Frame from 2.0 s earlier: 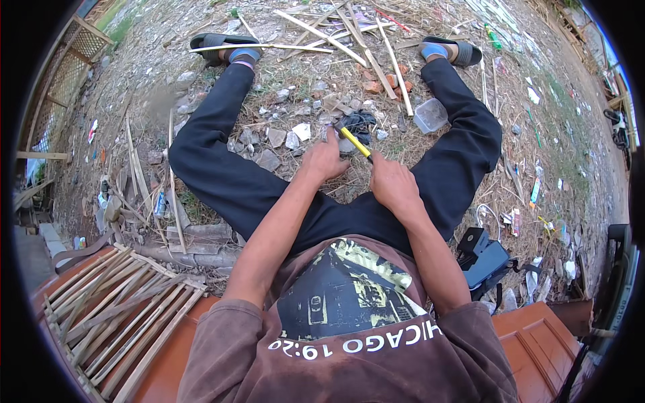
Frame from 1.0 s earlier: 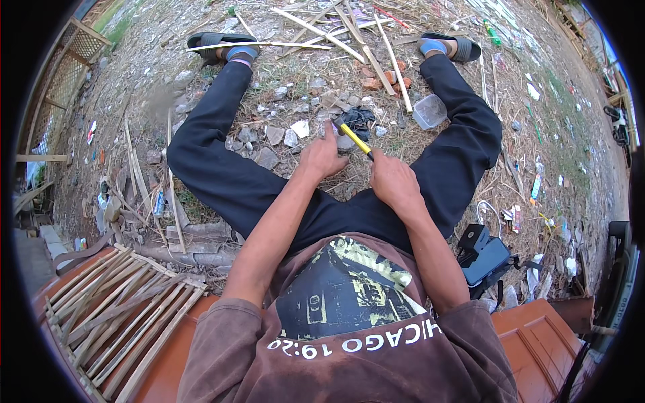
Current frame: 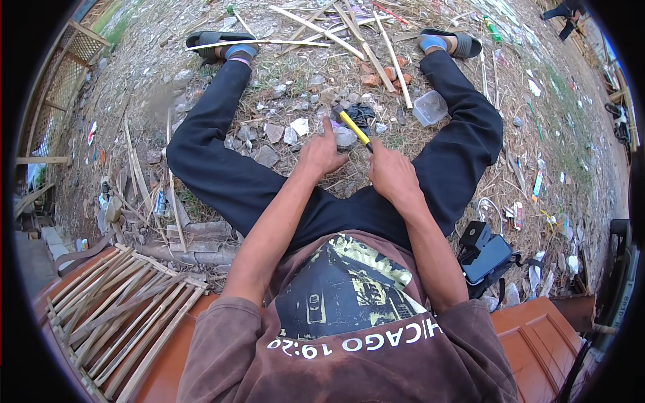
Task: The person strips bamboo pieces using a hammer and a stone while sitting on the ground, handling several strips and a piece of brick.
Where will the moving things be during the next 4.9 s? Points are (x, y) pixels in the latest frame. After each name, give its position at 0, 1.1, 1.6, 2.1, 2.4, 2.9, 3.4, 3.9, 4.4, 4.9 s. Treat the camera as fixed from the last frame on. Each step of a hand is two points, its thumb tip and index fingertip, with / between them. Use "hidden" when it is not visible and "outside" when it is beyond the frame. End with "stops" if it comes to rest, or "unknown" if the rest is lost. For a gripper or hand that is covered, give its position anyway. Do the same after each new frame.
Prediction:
yellow-handled claw hammer: (360, 134) (359, 141) (359, 140) (358, 138) (358, 140) (360, 143) (359, 142) (360, 140) (377, 122) (379, 80)
left hand: (344, 159)/(318, 117) (343, 159)/(321, 118) (343, 158)/(321, 118) (343, 159)/(322, 118) (344, 159)/(322, 118) (345, 159)/(322, 119) (344, 160)/(321, 121) (344, 158)/(322, 119) (350, 163)/(340, 132) (349, 161)/(344, 149)
right hand: (375, 160)/(377, 153) (374, 163)/(377, 157) (374, 165)/(376, 156) (374, 162)/(375, 153) (373, 163)/(375, 154) (374, 167)/(376, 159) (374, 166)/(377, 161) (376, 165)/(377, 158) (389, 141)/(391, 132) (391, 96)/(392, 91)

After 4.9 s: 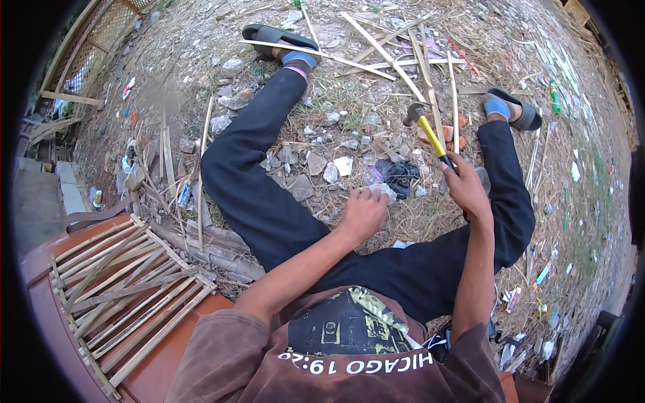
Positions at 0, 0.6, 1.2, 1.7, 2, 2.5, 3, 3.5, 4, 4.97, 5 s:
yellow-handled claw hammer: (436, 144) (437, 168) (441, 165) (441, 165) (439, 164) (444, 161) (441, 160) (435, 162) (414, 163) (404, 170) (398, 172)
long thin bamboo strip: (321, 54) (321, 54) (321, 54) (321, 54) (321, 54) (329, 59) (320, 63) (324, 70) (322, 69) (327, 9) (323, 5)
left hand: (381, 211)/(380, 199) (382, 219)/(385, 203) (374, 213)/(384, 201) (379, 200)/(385, 191) (360, 121)/(360, 108) (359, 76)/(356, 70) (338, 68)/(345, 59) (339, 71)/(343, 62) (331, 64)/(333, 54) (336, 15)/(335, 16) (335, 13)/(336, 14)
right hand: (443, 167)/(445, 158) (437, 186)/(443, 178) (439, 182)/(448, 176) (440, 182)/(448, 175) (439, 184)/(447, 177) (441, 180)/(448, 173) (439, 180)/(446, 174) (429, 184)/(437, 180) (412, 184)/(417, 185) (398, 199)/(408, 189) (395, 202)/(405, 190)

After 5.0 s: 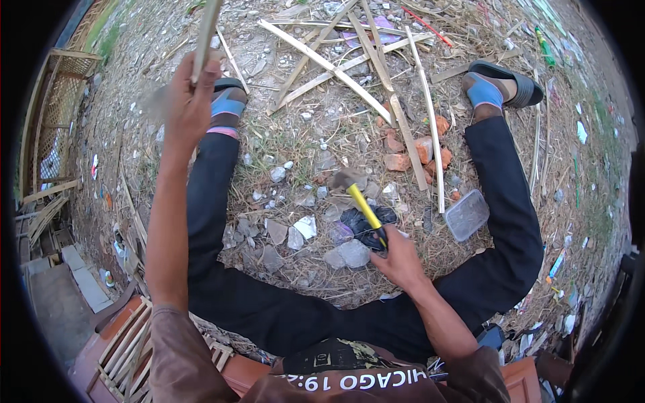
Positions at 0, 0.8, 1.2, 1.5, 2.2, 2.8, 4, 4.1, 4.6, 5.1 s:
yellow-handled claw hammer: (370, 215) (336, 242) (354, 187) (376, 147) (417, 185) (391, 197) (392, 198) (391, 199) (392, 199) (380, 195)
long thin bamboo strip: (203, 50) (146, 121) (177, 123) (281, 131) (297, 210) (294, 213) (300, 210) stops
flat grey stone: (351, 254) (345, 257) (350, 207) (354, 162) stops
left hand: (211, 64)/(219, 56) (135, 82)/(148, 62) (170, 112)/(181, 92) (282, 136)/(289, 129) (301, 213)/(304, 200) (298, 204)/(299, 190) (269, 107)/(270, 106) (268, 108)/(268, 107) (261, 97)/(259, 94) (246, 111)/(247, 106)
right hand: (372, 252)/(382, 234) (355, 271)/(354, 243) (357, 224)/(370, 195) (368, 176)/(383, 167) (417, 212)/(421, 207) (393, 218)/(397, 211) (387, 219)/(397, 218) (386, 219)/(397, 219) (386, 219)/(398, 217) (389, 217)/(395, 207)

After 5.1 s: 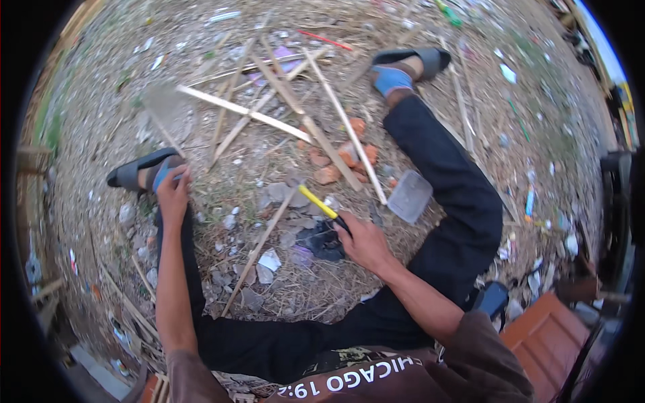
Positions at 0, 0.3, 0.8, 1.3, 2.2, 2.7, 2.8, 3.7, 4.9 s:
yellow-handled claw hammer: (326, 210) (344, 191) (341, 199) (341, 199) (341, 199) (341, 199) (341, 199) (341, 199) (354, 197)
left hand: (186, 173)/(186, 168) (199, 211)/(200, 209) (220, 227)/(220, 224) (222, 226)/(221, 224) (220, 225)/(220, 221) (222, 225)/(221, 221) (222, 224)/(221, 220) (222, 225)/(221, 221) (285, 213)/(282, 209)
right hand: (338, 227)/(341, 216) (365, 220)/(367, 204) (482, 266)/(485, 265) (458, 316)/(487, 317) (457, 314)/(487, 315) (457, 313)/(487, 315) (457, 314)/(487, 315) (458, 314)/(487, 316) (366, 228)/(369, 212)

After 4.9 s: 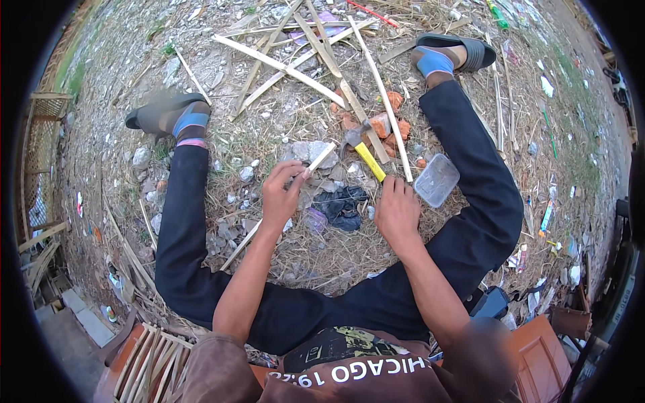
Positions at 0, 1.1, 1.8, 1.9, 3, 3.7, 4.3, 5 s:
yellow-handled claw hammer: (377, 169) (369, 180) (366, 181) (366, 181) (367, 181) (358, 181) (354, 181) (360, 183)
left hand: (305, 172)/(303, 167) (317, 147)/(315, 141) (320, 154)/(317, 148) (320, 153)/(318, 148) (320, 152)/(318, 149) (318, 153)/(316, 150) (312, 153)/(312, 153) (320, 157)/(318, 153)
right hand: (385, 202)/(390, 185) (371, 197)/(371, 185) (368, 197)/(368, 188) (369, 197)/(369, 187) (372, 198)/(371, 188) (365, 195)/(365, 185) (362, 193)/(362, 185) (366, 200)/(367, 186)

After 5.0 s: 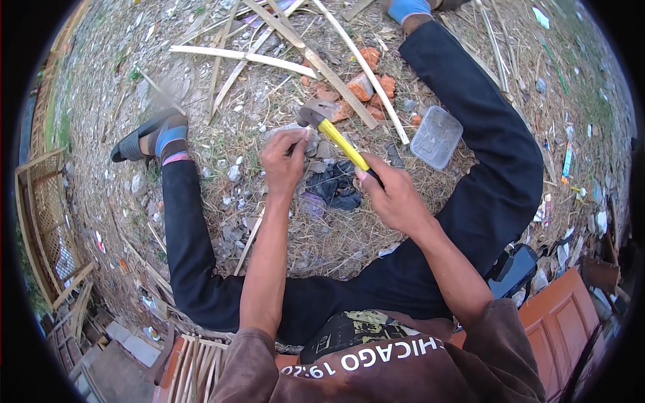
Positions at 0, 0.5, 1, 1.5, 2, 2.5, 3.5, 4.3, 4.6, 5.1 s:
yellow-handled claw hammer: (354, 155) (353, 164) (350, 163) (360, 159) (360, 160) (355, 151) (356, 150) (378, 105) (365, 130) (351, 110)
left hand: (304, 137)/(302, 133) (307, 138)/(305, 134) (309, 138)/(305, 133) (301, 164)/(282, 146) (283, 179)/(280, 190) (283, 179)/(279, 188) (283, 178)/(282, 186) stops
right hand: (360, 175)/(359, 159) (362, 182)/(360, 161) (358, 181)/(358, 161) (365, 177)/(365, 160) (366, 176)/(364, 159) (363, 169)/(362, 151) (360, 170)/(357, 148) (364, 153)/(366, 130) (367, 156)/(368, 136) (350, 154)/(350, 123)

